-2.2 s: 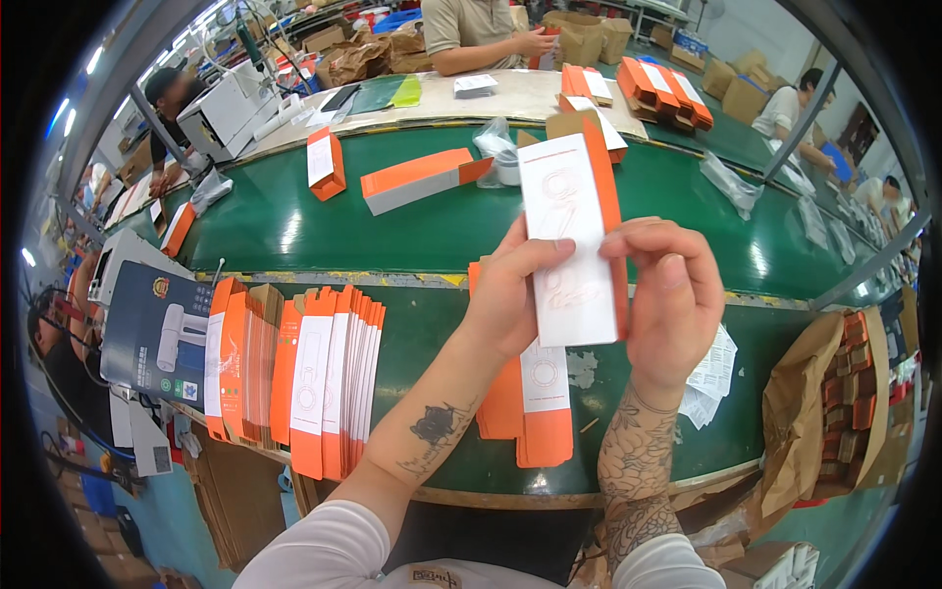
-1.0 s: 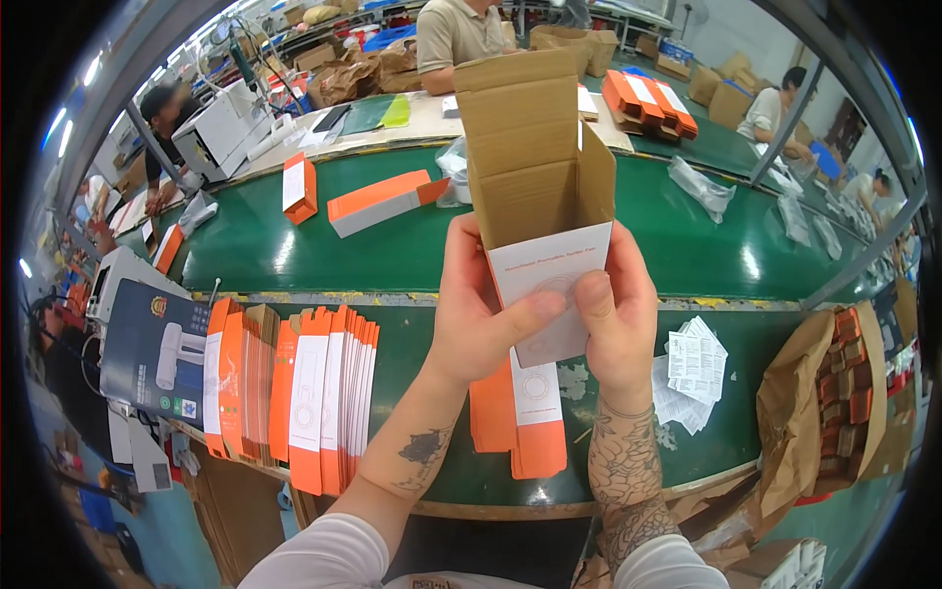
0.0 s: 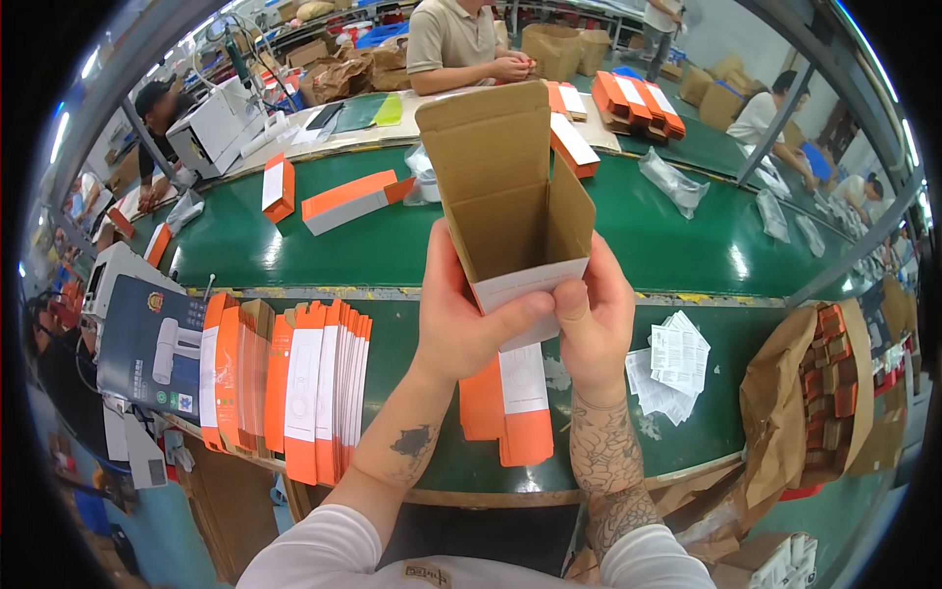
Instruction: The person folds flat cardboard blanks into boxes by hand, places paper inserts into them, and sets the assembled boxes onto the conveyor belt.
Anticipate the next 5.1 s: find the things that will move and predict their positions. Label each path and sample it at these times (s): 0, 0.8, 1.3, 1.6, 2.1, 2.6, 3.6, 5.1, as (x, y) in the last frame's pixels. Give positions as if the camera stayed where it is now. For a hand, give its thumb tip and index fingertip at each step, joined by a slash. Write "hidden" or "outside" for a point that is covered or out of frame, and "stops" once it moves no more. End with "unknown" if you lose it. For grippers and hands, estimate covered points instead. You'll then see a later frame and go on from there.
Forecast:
orange and white cardboard box (first): (518, 243) (529, 241) (523, 248) (522, 250) (532, 240) (488, 222) (513, 277) (520, 268)
white printed paper insert (first): (679, 355) (679, 355) (679, 355) (679, 355) (679, 355) (679, 355) (677, 344) (556, 237)
left hand: (544, 304)/(493, 215) (556, 305)/(506, 220) (555, 305)/(498, 220) (557, 306)/(496, 222) (562, 298)/(508, 219) (513, 259)/(467, 198) (509, 319)/(499, 247) (514, 306)/(514, 231)
right hand: (559, 291)/(555, 207) (573, 289)/(557, 209) (574, 290)/(550, 215) (577, 289)/(548, 216) (576, 272)/(560, 213) (605, 261)/(606, 207) (687, 353)/(692, 349) (556, 276)/(549, 265)

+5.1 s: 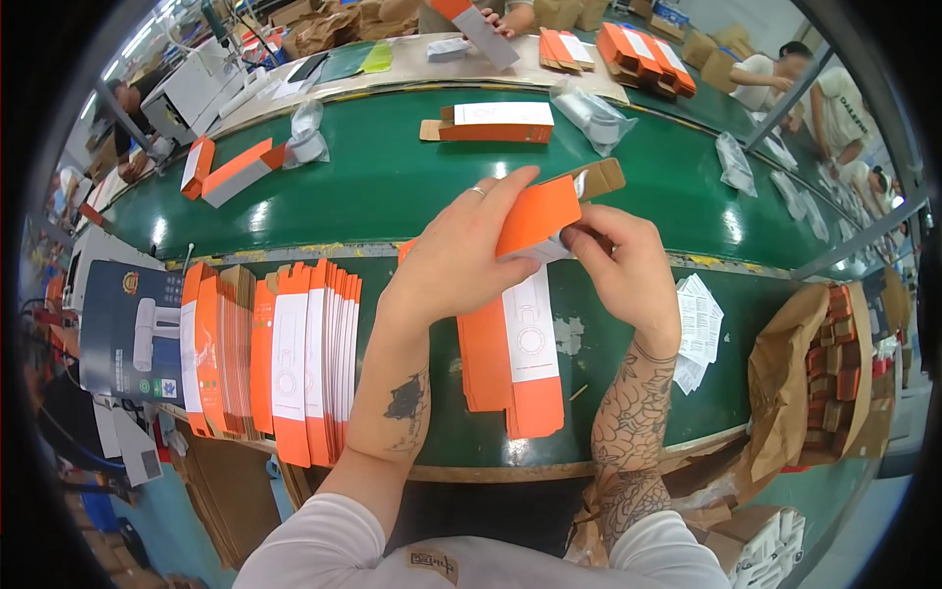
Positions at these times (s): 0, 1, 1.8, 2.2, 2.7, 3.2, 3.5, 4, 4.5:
orange and white cardboard box (first): (533, 221) (545, 187) (565, 153) (557, 153) (570, 154) (571, 152) (570, 153) (543, 157) (532, 155)
left hand: (525, 265)/(526, 179) (544, 215)/(517, 133) (512, 154)/(472, 132) (500, 148)/(466, 131) (512, 158)/(478, 133) (512, 156)/(479, 139) (512, 159)/(476, 143) (459, 150)/(439, 139) (441, 148)/(426, 138)
right hand: (575, 232)/(566, 218) (580, 221)/(567, 224) (640, 176)/(630, 173) (633, 177)/(620, 178) (645, 174)/(635, 169) (648, 175)/(635, 173) (648, 174)/(637, 168) (605, 176)/(598, 175) (600, 176)/(594, 177)

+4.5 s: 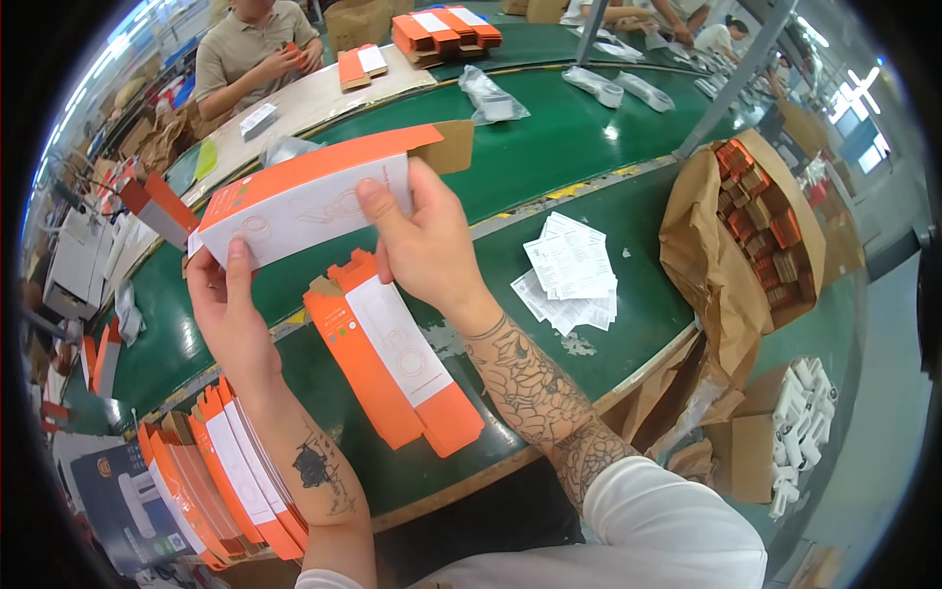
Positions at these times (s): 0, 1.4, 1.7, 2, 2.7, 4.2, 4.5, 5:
orange and white cardboard box (first): (306, 202) (295, 201) (292, 201) (298, 204) (371, 205) (309, 173) stops
orange and white cardboard box (second): (389, 349) (389, 349) (389, 349) (389, 349) (389, 349) (394, 351) (385, 346) (329, 304)
right hand: (367, 185)/(374, 185) (368, 179)/(372, 171) (360, 190)/(360, 187) (362, 186)/(375, 190) (402, 174)/(398, 174) (384, 272)/(390, 248) (372, 279)/(371, 230) (343, 222)/(335, 216)

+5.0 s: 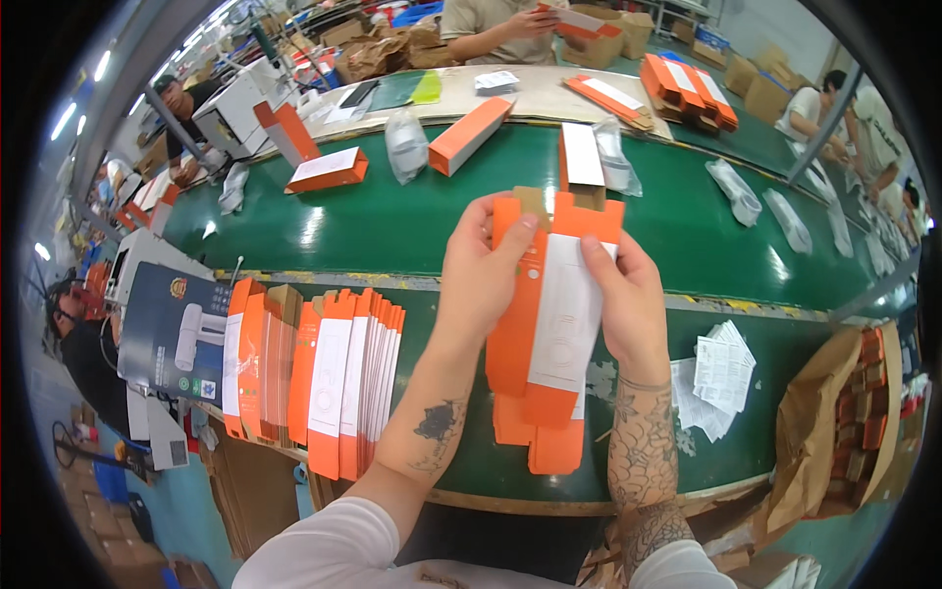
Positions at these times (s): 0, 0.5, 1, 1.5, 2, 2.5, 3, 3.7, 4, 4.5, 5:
orange and white cardboard box (second): (551, 302) (539, 303) (588, 296) (575, 302) (590, 301) (589, 307) (590, 303) (593, 298) (585, 300) (624, 301) (594, 310)
left hand: (535, 215)/(519, 201) (525, 273)/(485, 215) (540, 322)/(554, 226) (552, 285)/(558, 207) (586, 323)/(602, 302) (587, 306)/(594, 221) (597, 293)/(595, 185) (609, 301)/(638, 199) (632, 307)/(649, 208) (636, 292)/(599, 180) (614, 257)/(644, 255)
right hand: (589, 237)/(578, 225) (577, 332)/(577, 271) (646, 332)/(615, 210) (609, 280)/(588, 213) (619, 308)/(605, 283) (615, 298)/(621, 252) (645, 265)/(648, 218) (674, 271)/(680, 223) (682, 268)/(684, 225) (689, 279)/(695, 252) (641, 348)/(632, 311)

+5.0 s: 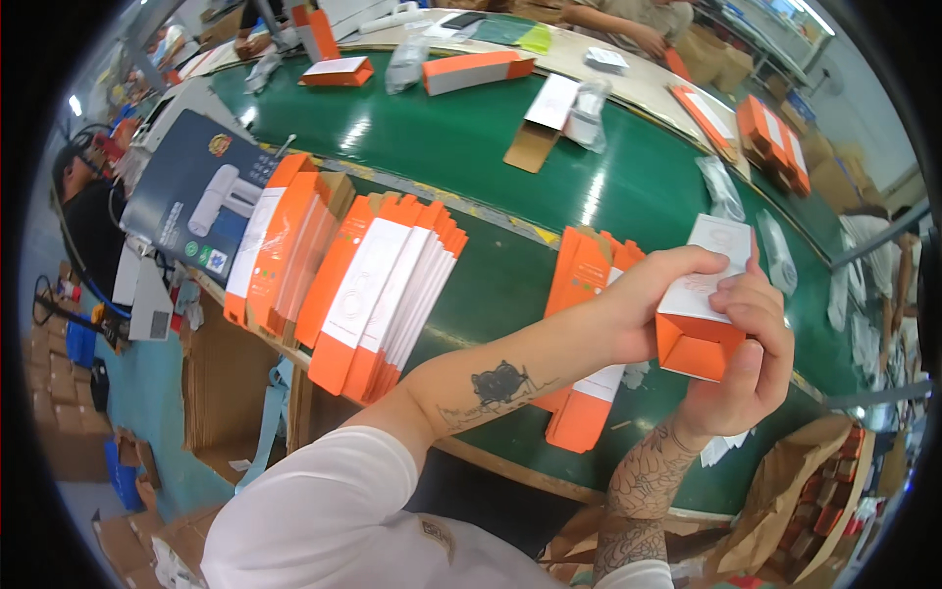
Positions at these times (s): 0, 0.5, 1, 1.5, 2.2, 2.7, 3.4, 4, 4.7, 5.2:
orange and white cardboard box (second): (706, 294) (723, 289) (733, 346) (701, 314) (642, 267) (626, 246) (698, 239) (693, 228) (675, 194) (675, 194)
orange and white cardboard box (third): (589, 346) (589, 346) (589, 346) (589, 346) (589, 346) (589, 346) (589, 346) (570, 321) (645, 263) (692, 259)
white printed paper insert (second): (727, 440) (727, 440) (733, 397) (749, 382) hidden hidden hidden hidden hidden hidden
left hand: (715, 254)/(734, 264) (732, 300)/(707, 227) (689, 388)/(743, 290) (657, 349)/(713, 268) (624, 310)/(690, 235) (620, 303)/(685, 243) (642, 266)/(657, 223) (584, 268)/(571, 217) (634, 188)/(620, 153) (700, 227)/(674, 172)
right hand: (744, 344)/(736, 308) (778, 341)/(784, 314) (732, 400)/(739, 396) (763, 391)/(766, 393) (720, 280)/(715, 266) (674, 295)/(676, 291) (727, 272)/(725, 263) (715, 276)/(719, 269) (694, 233)/(685, 217) (700, 295)/(708, 237)

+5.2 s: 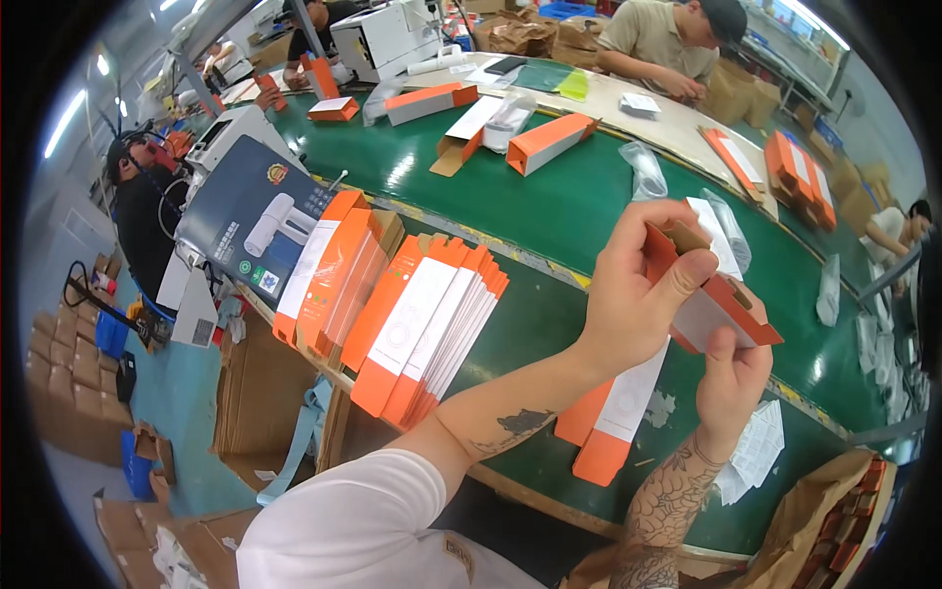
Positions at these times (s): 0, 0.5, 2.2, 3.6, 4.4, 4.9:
orange and white cardboard box (third): (706, 294) (741, 325) (724, 303) (703, 307) (720, 289) (678, 254)
left hand: (711, 265)/(690, 217) (734, 350)/(781, 258) (720, 313)/(762, 266) (715, 297)/(741, 216) (670, 233)/(698, 251) (659, 293)/(676, 209)
right hand: (714, 328)/(725, 275) (807, 354)/(787, 259) (754, 311)/(771, 274) (756, 297)/(761, 258) (741, 323)/(751, 305) (758, 425)/(775, 416)

